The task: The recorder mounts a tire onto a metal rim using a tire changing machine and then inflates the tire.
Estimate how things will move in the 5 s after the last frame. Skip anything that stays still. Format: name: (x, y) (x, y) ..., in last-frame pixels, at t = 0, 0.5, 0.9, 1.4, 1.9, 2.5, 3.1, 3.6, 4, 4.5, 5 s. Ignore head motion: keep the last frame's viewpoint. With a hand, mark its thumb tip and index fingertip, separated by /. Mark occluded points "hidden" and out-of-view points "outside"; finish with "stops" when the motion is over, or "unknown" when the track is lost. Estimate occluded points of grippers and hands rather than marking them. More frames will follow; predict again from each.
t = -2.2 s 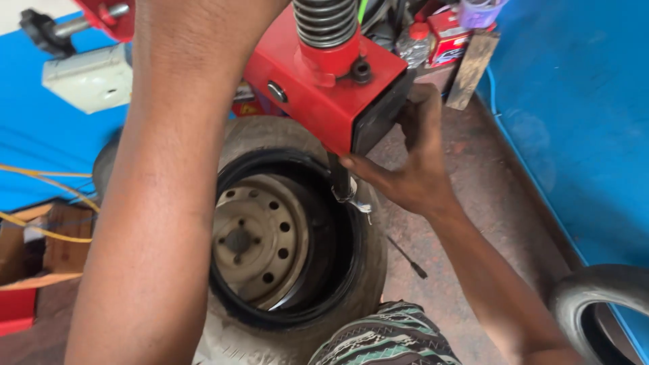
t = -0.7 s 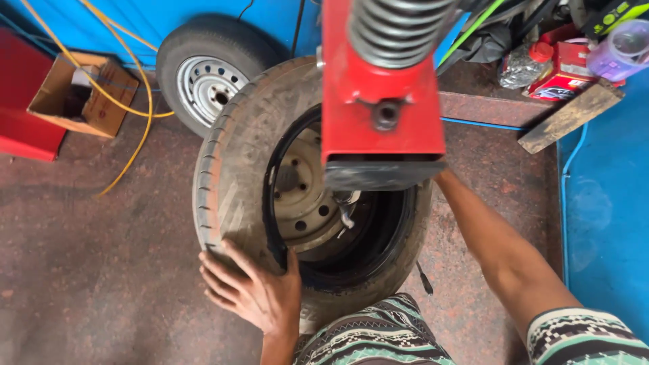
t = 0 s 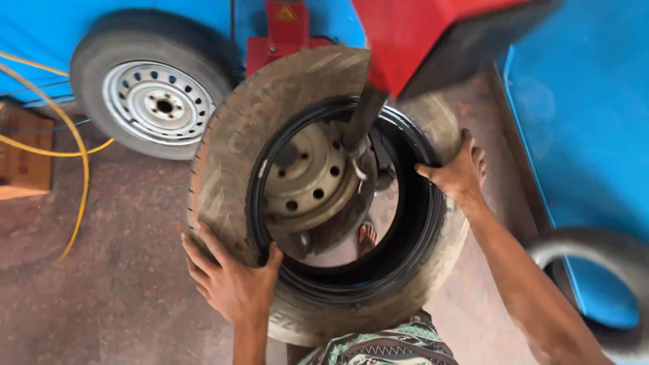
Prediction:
dusty car tire: (327, 195) (318, 155) (298, 149) (313, 165) (324, 181) (311, 162) (311, 152) (313, 159) (322, 162) (335, 160) (332, 157)
beige steel wheel rim: (289, 162) (289, 162) (289, 162) (289, 162) (289, 162) (289, 162) (318, 155) (318, 164) (325, 166) (333, 163) (322, 165)
left hand: (274, 247)/(196, 224) (246, 196)/(188, 179) (226, 143)/(186, 95) (277, 210)/(235, 196) (302, 227)/(256, 221) (282, 226)/(245, 218) (260, 192)/(231, 175) (312, 223)/(272, 233) (315, 224)/(273, 228) (301, 213)/(262, 206) (315, 214)/(272, 219)
right hand: (417, 170)/(468, 128) (401, 194)/(466, 195) (388, 237)/(429, 251) (424, 135)/(441, 111) (416, 139)/(422, 141) (415, 146)/(427, 118) (414, 150)/(430, 124) (420, 146)/(428, 122) (429, 138)/(423, 121) (437, 157)/(448, 127) (432, 132)/(422, 115)

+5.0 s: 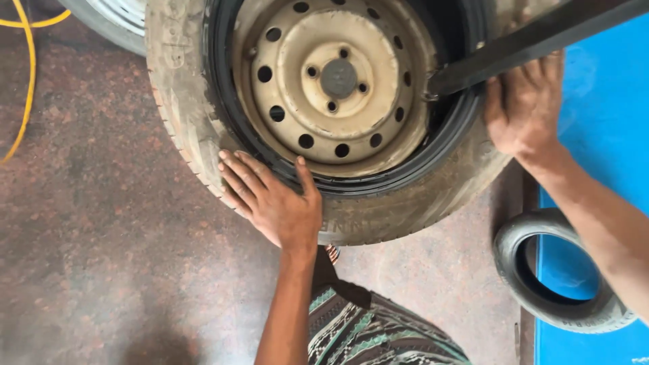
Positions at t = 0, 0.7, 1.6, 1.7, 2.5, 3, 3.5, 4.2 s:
dusty car tire: (340, 81) (352, 86) (326, 97) (331, 94) (307, 98) (290, 99) (279, 105) (296, 110)
beige steel wheel rim: (339, 78) (354, 82) (348, 87) (354, 84) (319, 89) stops
left hand: (298, 157)/(235, 151) (280, 140)/(220, 118) (388, 197)/(338, 173) (385, 196)/(337, 173) (143, 165)/(180, 148) (81, 114)/(138, 102) (87, 162)/(87, 160) outside
right hand: (494, 79)/(490, 49) (479, 125)/(507, 85) (476, 113)/(477, 90) (480, 105)/(478, 78) (462, 113)/(454, 111) (440, 107)/(439, 95) (431, 118)/(449, 92) (450, 156)/(466, 141)

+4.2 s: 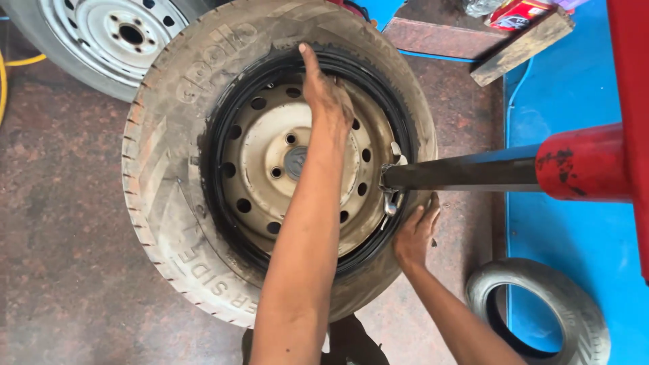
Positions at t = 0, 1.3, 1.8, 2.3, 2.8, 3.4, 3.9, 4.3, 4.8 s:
dusty car tire: (282, 162) (299, 161) (310, 166) (301, 156) (311, 151) (310, 135) (306, 128) (331, 123) (319, 129)
beige steel wheel rim: (298, 162) (334, 167) (336, 177) (331, 163) (346, 154) (354, 134) (347, 123) (360, 120) (354, 129)
left hand: (300, 46)/(323, 43) (343, 250)/(324, 218) (334, 265)/(313, 220) (295, 238)/(284, 193) (275, 219)/(282, 176) (252, 156)/(262, 114) (241, 137)/(179, 118) (303, 183)/(271, 157) (293, 192)/(267, 163)
right hand: (420, 207)/(435, 193) (429, 189)/(447, 165) (419, 218)/(453, 203) (429, 200)/(453, 194) (421, 213)/(451, 203) (431, 197)/(461, 183) (413, 200)/(438, 186) (413, 207)/(442, 197) (393, 229)/(427, 224)

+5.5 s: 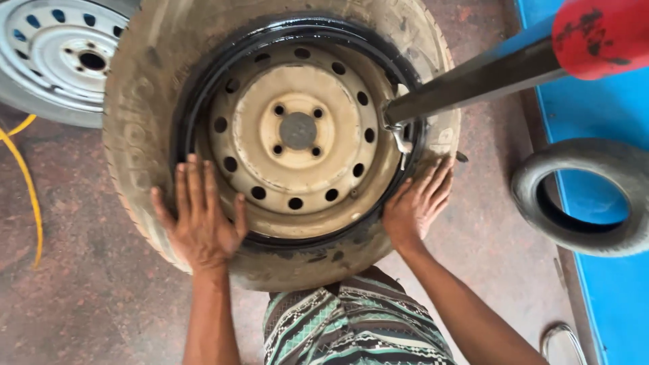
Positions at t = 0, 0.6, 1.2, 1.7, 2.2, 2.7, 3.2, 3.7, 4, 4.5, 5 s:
dusty car tire: (282, 134) (267, 119) (263, 114) (262, 107) (264, 101) (266, 108) (279, 112) (275, 121) (279, 104) (276, 101) (275, 121)
beige steel wheel rim: (297, 131) (291, 119) (287, 112) (286, 103) (284, 98) (283, 108) (294, 112) (294, 121) (300, 101) (293, 99) (289, 119)
left hand: (238, 190)/(206, 161) (190, 135)/(160, 103) (174, 57)/(125, 8) outside (165, 103)/(95, 93) (151, 89)/(94, 60) (158, 89)/(112, 53) (162, 63)/(126, 22) (234, 59)/(191, 26) (390, 217)/(386, 185) (386, 214)/(386, 195)
right hand: (407, 182)/(440, 162) (425, 133)/(451, 117) (404, 151)/(434, 139) (406, 137)/(434, 113) (394, 145)/(424, 128) (381, 180)/(413, 172) (418, 137)/(444, 116) (408, 159)/(436, 138) (399, 165)/(429, 146) (414, 125)/(439, 96) (422, 137)/(447, 122)

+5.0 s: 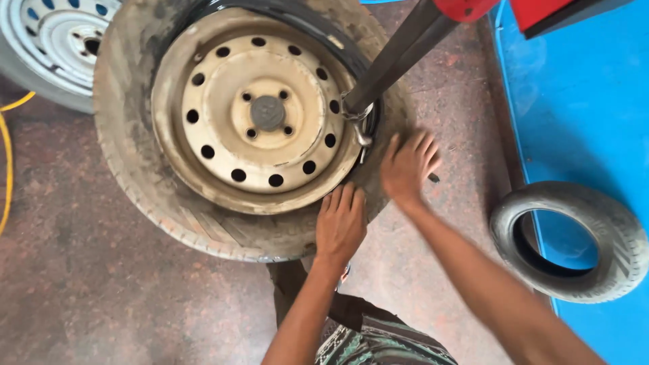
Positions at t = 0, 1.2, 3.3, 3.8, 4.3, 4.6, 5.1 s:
dusty car tire: (253, 114) (253, 119) (249, 113) (249, 113) (249, 113) (224, 112) (285, 94)
beige steel wheel rim: (267, 113) (261, 115) hidden hidden hidden (191, 130) (266, 92)
red tire changer swing arm with mounting head: (517, 10) (517, 10) hidden hidden outside outside outside
left hand: (355, 211)/(357, 192) (307, 203)/(273, 174) unknown
right hand: (396, 137)/(422, 125) (385, 154)/(411, 141) unknown

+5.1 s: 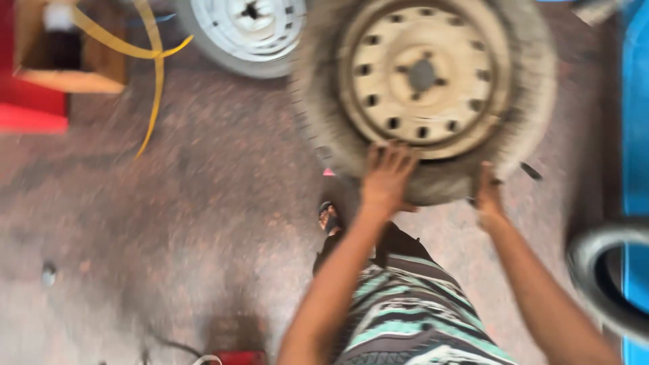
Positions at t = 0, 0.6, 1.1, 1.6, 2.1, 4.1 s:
dusty car tire: (423, 81) (436, 77) (412, 83) (410, 87) (408, 96) (382, 54)
beige steel wheel rim: (422, 75) (437, 72) (421, 78) (421, 81) (422, 78) (398, 50)
left hand: (412, 215)/(417, 150) (415, 211)/(425, 148) (400, 223)/(408, 157) (396, 223)/(404, 156) (388, 224)/(395, 156) unknown
right hand: (485, 167)/(483, 166) (501, 167)/(499, 171) (477, 179)/(489, 194) (467, 178)/(482, 192) (455, 187)/(467, 199) outside

